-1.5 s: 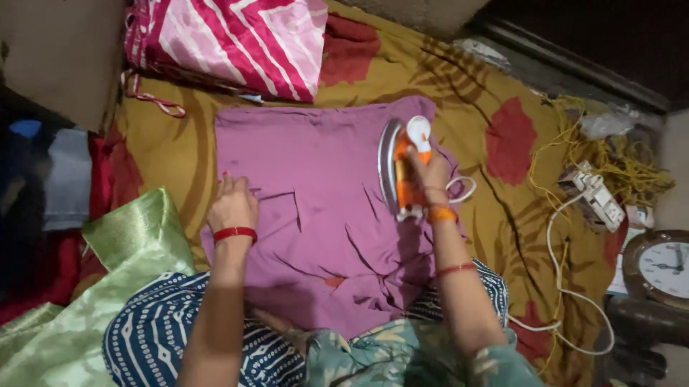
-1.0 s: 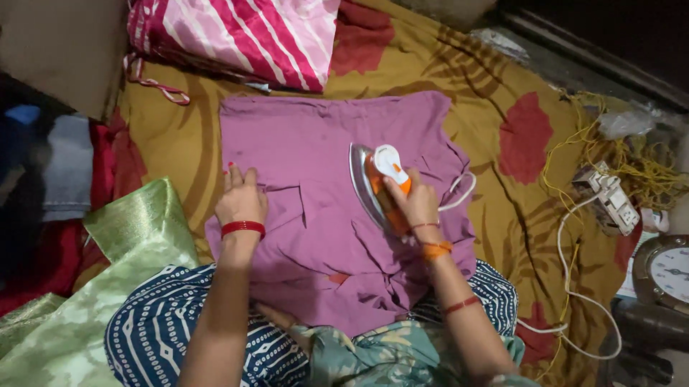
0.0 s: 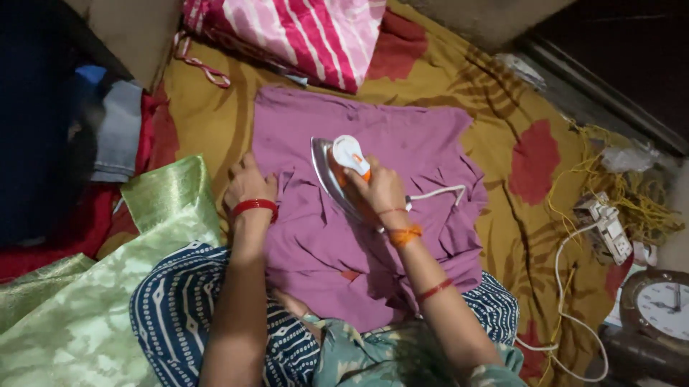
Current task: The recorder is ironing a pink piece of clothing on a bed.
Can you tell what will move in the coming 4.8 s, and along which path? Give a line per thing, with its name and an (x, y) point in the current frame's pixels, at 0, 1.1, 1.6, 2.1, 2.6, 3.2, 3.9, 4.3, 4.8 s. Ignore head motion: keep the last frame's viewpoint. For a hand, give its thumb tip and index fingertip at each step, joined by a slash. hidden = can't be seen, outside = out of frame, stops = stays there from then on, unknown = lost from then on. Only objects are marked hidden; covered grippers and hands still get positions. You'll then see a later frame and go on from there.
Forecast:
orange and white iron: (346, 178) (317, 173) (321, 162) (344, 235) (320, 179) (318, 231) (322, 218) (330, 207) (342, 221)
left hand: (272, 173)/(248, 156) (267, 169)/(265, 143) (260, 169)/(277, 158) (267, 140)/(280, 111) (270, 141)/(261, 99) (251, 159)/(237, 120) (274, 173)/(282, 150) (281, 200)/(284, 162) (298, 196)/(296, 169)
right hand: (346, 171)/(363, 164) (319, 166)/(338, 151) (319, 153)/(340, 146) (350, 239)/(367, 232) (321, 177)/(342, 171) (318, 240)/(328, 214) (321, 214)/(342, 206) (330, 203)/(351, 200) (343, 217)/(361, 213)

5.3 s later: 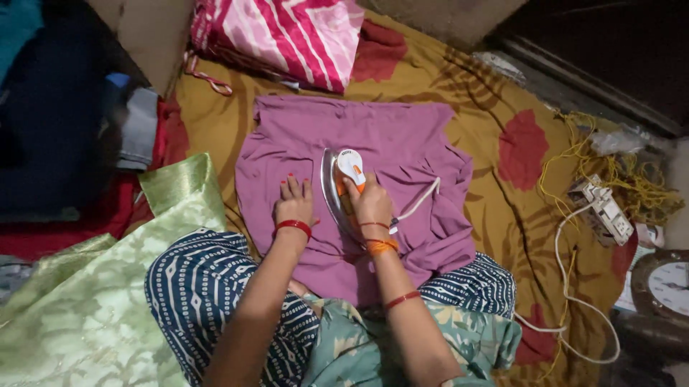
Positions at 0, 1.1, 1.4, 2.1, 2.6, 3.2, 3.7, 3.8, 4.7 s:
orange and white iron: (347, 191) (363, 197) (369, 208) (375, 207) (377, 179) (380, 210) (376, 192) (373, 205) (366, 204)
left hand: (316, 221)/(305, 179) (321, 224)/(313, 184) (322, 228)/(315, 185) stops
right hand: (346, 181)/(364, 182) (367, 185)/(367, 192) (373, 196)/(379, 199) (378, 195)/(388, 195) (381, 165)/(391, 165) (382, 198)/(394, 200) (376, 181)/(387, 176) (375, 196)/(384, 189) (367, 194)/(379, 189)

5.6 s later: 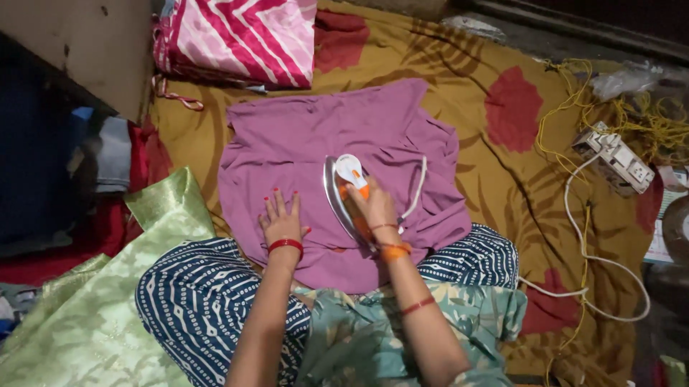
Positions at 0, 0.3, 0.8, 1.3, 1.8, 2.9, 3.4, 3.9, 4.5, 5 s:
orange and white iron: (350, 198) (355, 196) (362, 201) (419, 204) (439, 196) (425, 194) (411, 165) (410, 186) (403, 193) (404, 170)
left hand: (309, 230)/(296, 192) (310, 230)/(296, 191) (303, 231)/(288, 196) (266, 207)/(269, 186) (380, 205)/(384, 193) (359, 204)/(362, 165) (362, 185)/(368, 169) (355, 205)/(359, 170) (356, 208)/(360, 173) (355, 203)/(365, 172)
right hand: (348, 187)/(365, 183) (355, 184)/(370, 181) (360, 192)/(372, 184) (433, 191)/(432, 193) (452, 183)/(448, 186) (425, 196)/(432, 183) (410, 158)/(422, 155) (411, 180)/(423, 173) (404, 189)/(418, 182) (404, 165)/(417, 159)

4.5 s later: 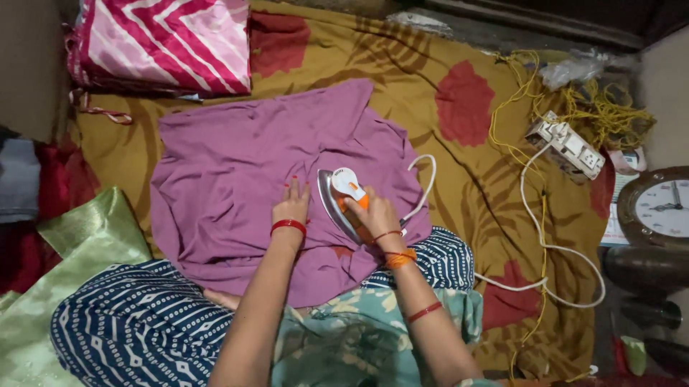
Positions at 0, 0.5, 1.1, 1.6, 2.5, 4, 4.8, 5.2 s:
orange and white iron: (347, 204) (344, 181) (345, 193) (350, 208) (366, 210) (426, 182) (416, 191) (413, 189)
mauve pink garment: (286, 195) (286, 195) (286, 195) (286, 195) (286, 195) (282, 190) (304, 190) (304, 194)
left hand: (305, 221)/(306, 183) (302, 216)/(309, 183) (303, 222)/(308, 185) (305, 221)/(310, 187) (297, 207)/(307, 186) (312, 208)/(309, 200) (336, 199)/(332, 191) (343, 214)/(338, 172)
right hand: (346, 200)/(363, 190) (343, 176)/(358, 167) (343, 186)/(363, 182) (350, 202)/(367, 195) (364, 212)/(374, 194) (442, 186)/(446, 182) (426, 184)/(426, 178) (417, 181)/(418, 174)

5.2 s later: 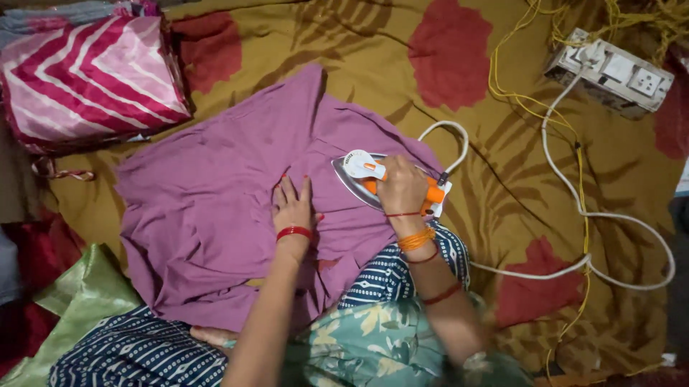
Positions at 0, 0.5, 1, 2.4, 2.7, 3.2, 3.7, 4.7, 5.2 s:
orange and white iron: (379, 182) (366, 180) (361, 173) (358, 147) (367, 176) (365, 153) (371, 172) (381, 159) (371, 180)
right hand: (383, 172)/(381, 164) (369, 171)/(370, 163) (372, 163)/(371, 154) (351, 132)/(375, 129) (359, 157)/(383, 156) (356, 132)/(380, 130) (363, 152)/(387, 151) (374, 137)/(397, 136) (361, 165)/(385, 159)

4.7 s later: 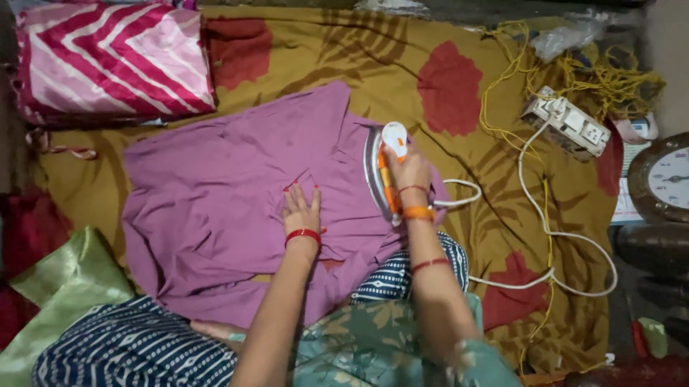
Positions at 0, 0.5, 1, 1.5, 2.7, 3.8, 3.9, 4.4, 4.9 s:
orange and white iron: (388, 170) (377, 188) (373, 167) (375, 184) (374, 162) (384, 183) (386, 191) (389, 166) (382, 184)
right hand: (385, 149)/(402, 151) (371, 173)/(389, 171) (369, 151)/(387, 155) (370, 168)/(387, 166) (367, 143)/(383, 145) (382, 166)/(400, 169) (383, 173)/(401, 177) (386, 143)/(403, 139) (377, 170)/(397, 169)

